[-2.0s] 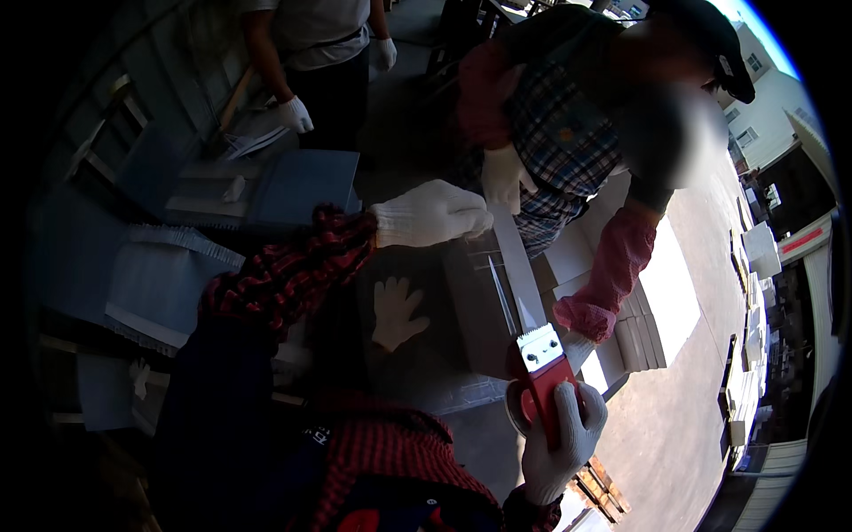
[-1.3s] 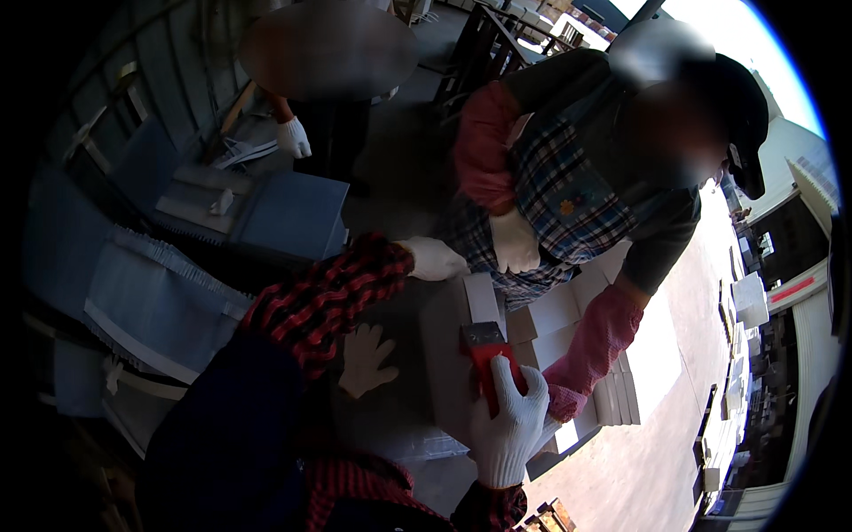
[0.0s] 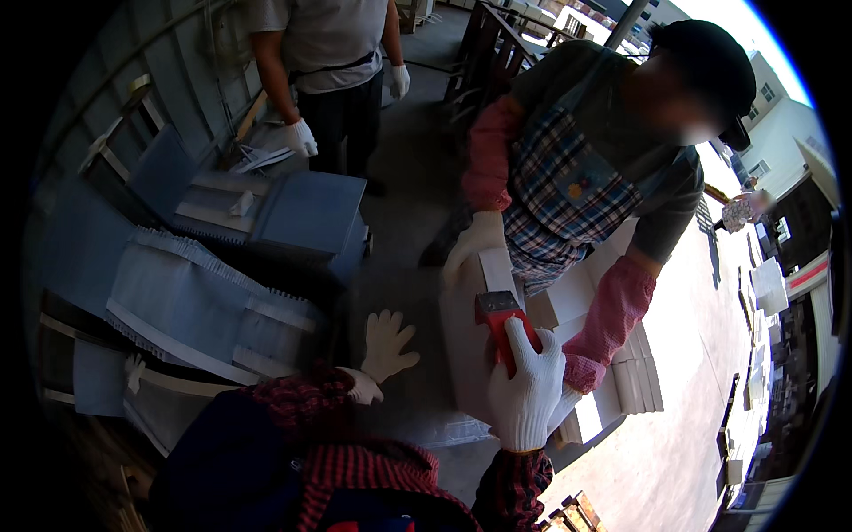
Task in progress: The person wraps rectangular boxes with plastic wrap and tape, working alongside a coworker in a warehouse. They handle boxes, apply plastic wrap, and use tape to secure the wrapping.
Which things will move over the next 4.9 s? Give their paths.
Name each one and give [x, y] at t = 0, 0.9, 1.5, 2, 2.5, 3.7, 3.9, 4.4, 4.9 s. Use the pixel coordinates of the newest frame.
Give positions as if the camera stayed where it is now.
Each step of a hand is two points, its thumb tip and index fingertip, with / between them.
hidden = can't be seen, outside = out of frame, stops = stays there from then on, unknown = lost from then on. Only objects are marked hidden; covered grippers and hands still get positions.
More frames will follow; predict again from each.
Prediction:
red tape dispenser: [507, 334] [534, 517] [525, 505] [518, 476] hidden hidden hidden [516, 441] [516, 441]
flat white cardboard box: [479, 332] [499, 363] [501, 365] [490, 347] [484, 348] [521, 346] [515, 329] [508, 332] [507, 352]
left hand: [420, 352]/[417, 327] [482, 356]/[533, 350] [485, 435]/[541, 405] [517, 433]/[538, 425] [530, 427]/[544, 419] [522, 407]/[526, 385] [479, 414]/[471, 391] [459, 373]/[429, 370] [449, 390]/[419, 391]
right hand: [508, 363]/[517, 325] [521, 527]/[533, 506] [513, 508]/[521, 492] [515, 479]/[522, 463] [469, 518]/[479, 512] [522, 378]/[564, 345] [529, 381]/[562, 339] [552, 367]/[576, 332] [547, 380]/[543, 359]

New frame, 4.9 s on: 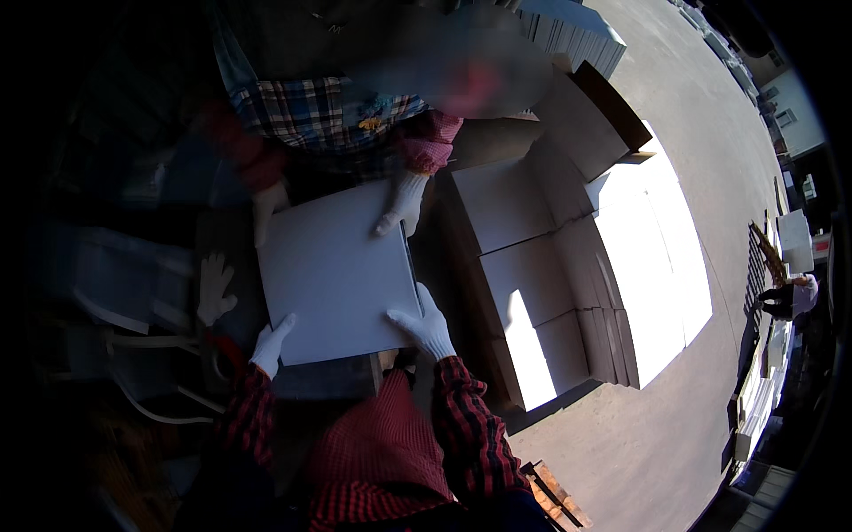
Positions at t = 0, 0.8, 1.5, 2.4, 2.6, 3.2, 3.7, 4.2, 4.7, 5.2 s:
flat white cardboard box: [338, 277] [461, 298] [487, 294] [518, 286] [510, 276] [510, 276] [510, 276] [510, 276] hidden hidden
left hand: [291, 317]/[287, 320] [374, 344]/[367, 351] [429, 314]/[430, 325] [467, 297]/[462, 305] [465, 326]/[428, 314] [518, 410]/[509, 400] [381, 475]/[375, 469] [340, 465]/[338, 455] [283, 457]/[290, 452] [234, 471]/[242, 465]
right hand: [390, 313]/[410, 286] [516, 343]/[514, 321] [534, 322]/[534, 324] [528, 332]/[520, 345] [502, 379]/[495, 379] [539, 411]/[537, 415] [466, 383]/[460, 377] [393, 357]/[396, 359] [303, 377]/[310, 373] [248, 414]/[253, 403]

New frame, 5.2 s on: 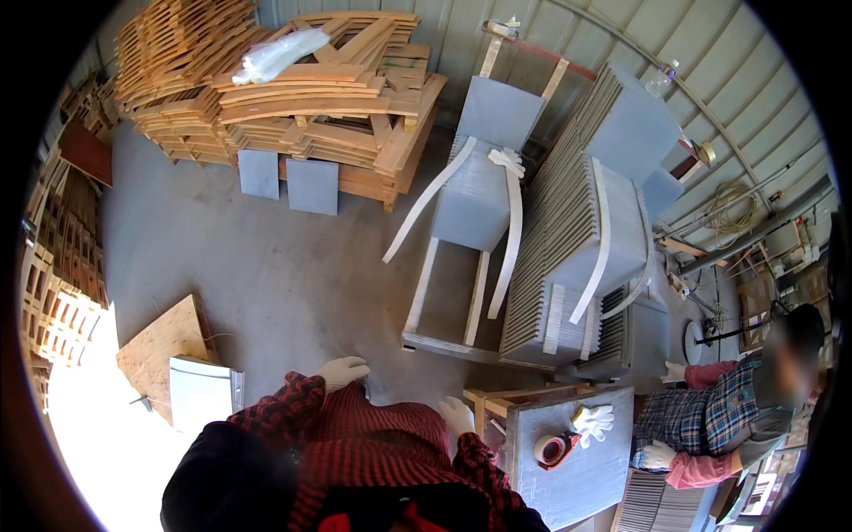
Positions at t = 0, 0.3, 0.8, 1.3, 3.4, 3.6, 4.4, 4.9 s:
gray square stone tile: hidden hidden hidden hidden [464, 221] [465, 230] [428, 284] [406, 416]
left hand: [367, 367]/[366, 366] [380, 314]/[373, 325] [426, 253]/[420, 258] [425, 209]/[415, 219] [439, 211]/[426, 218] [434, 227]/[420, 230] [391, 245]/[397, 265] [417, 360]/[404, 368]
right hand: [442, 399]/[447, 395] [450, 406]/[453, 406] [441, 412]/[446, 412] [444, 341]/[449, 352] [463, 232]/[475, 216] [468, 239]/[470, 235] [429, 282]/[429, 286] [383, 428]/[380, 440]

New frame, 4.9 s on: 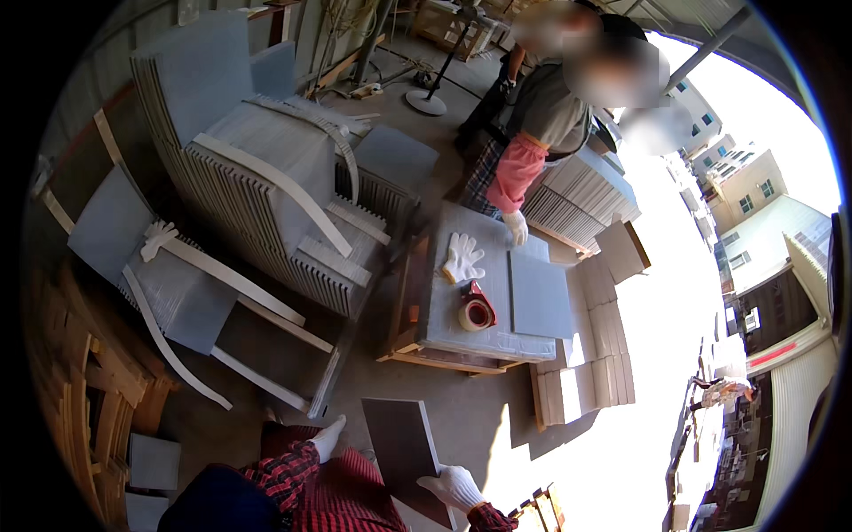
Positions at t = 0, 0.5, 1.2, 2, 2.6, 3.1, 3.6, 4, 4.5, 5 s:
red tape dispenser: [475, 310] [475, 310] [475, 310] [475, 310] [475, 310] [462, 316] [489, 259] [485, 234] [493, 231] [493, 231]
gray square stone tile: [406, 455] [510, 461] [538, 383] [424, 402] [440, 333] [446, 319] [454, 306] [467, 299] stops
loose white work glove: [462, 258] [462, 258] [462, 258] [462, 258] [462, 258] [462, 258] [462, 258] [462, 258] [458, 269] [436, 261]
left hand: [342, 417]/[348, 428] [468, 409]/[463, 413] [522, 328]/[512, 335] [387, 424]/[373, 419] [405, 325]/[395, 327] [423, 302]/[413, 306] [434, 294]/[419, 301] [454, 291]/[439, 299] [450, 296]/[428, 303] [443, 293]/[420, 289]
right hand: [419, 480]/[429, 478] [534, 497]/[531, 493] [582, 404]/[562, 411] [450, 360]/[442, 355] [488, 316]/[495, 307] [475, 317]/[475, 317] [496, 266]/[496, 265] [491, 240]/[493, 232] [454, 280]/[451, 269] [446, 293]/[425, 257]

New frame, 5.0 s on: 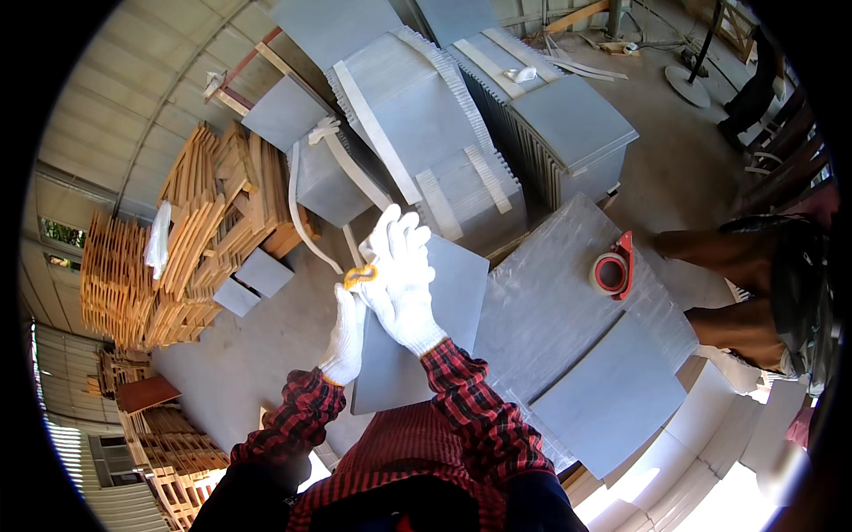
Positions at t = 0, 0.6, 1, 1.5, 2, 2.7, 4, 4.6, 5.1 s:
gray square stone tile: [419, 319] [410, 316] [412, 321] [415, 321] [410, 320] [423, 323] [442, 328] [462, 302] [470, 323]
loose white work glove: [389, 250] [455, 349] [471, 289] [448, 315] [464, 242] [466, 385] [535, 288] stops
left hand: [341, 282]/[378, 268] [359, 291]/[365, 270] [359, 285]/[365, 264] [366, 282]/[376, 262] [375, 292]/[374, 262] [394, 291]/[390, 260] [431, 303]/[433, 266] [477, 189]/[481, 172] [512, 207]/[516, 186]
right hand: [365, 287]/[382, 238] [444, 357]/[460, 331] [457, 295]/[472, 274] [428, 332]/[453, 308] [449, 246]/[471, 227] [456, 389]/[470, 375] [382, 392]/[432, 341] [427, 391]/[461, 357] [447, 408]/[462, 416]

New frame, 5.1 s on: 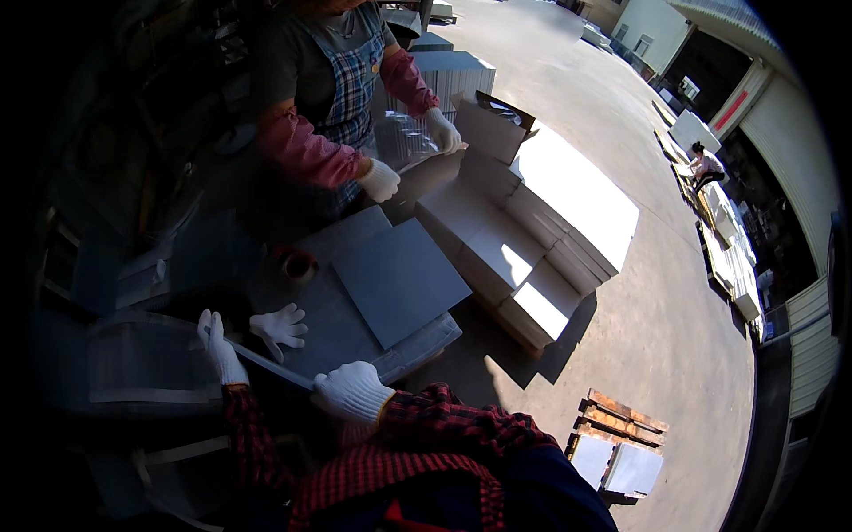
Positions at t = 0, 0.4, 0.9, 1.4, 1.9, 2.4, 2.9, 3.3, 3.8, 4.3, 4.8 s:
right hand: [320, 396]/[335, 390] [319, 403]/[340, 388] [324, 392]/[340, 376] [321, 394]/[340, 378] [319, 399]/[339, 384] [319, 400]/[339, 386] [319, 401]/[337, 387] [319, 401]/[331, 385] [319, 400]/[329, 385] [317, 398]/[328, 370] [287, 382]/[293, 357]

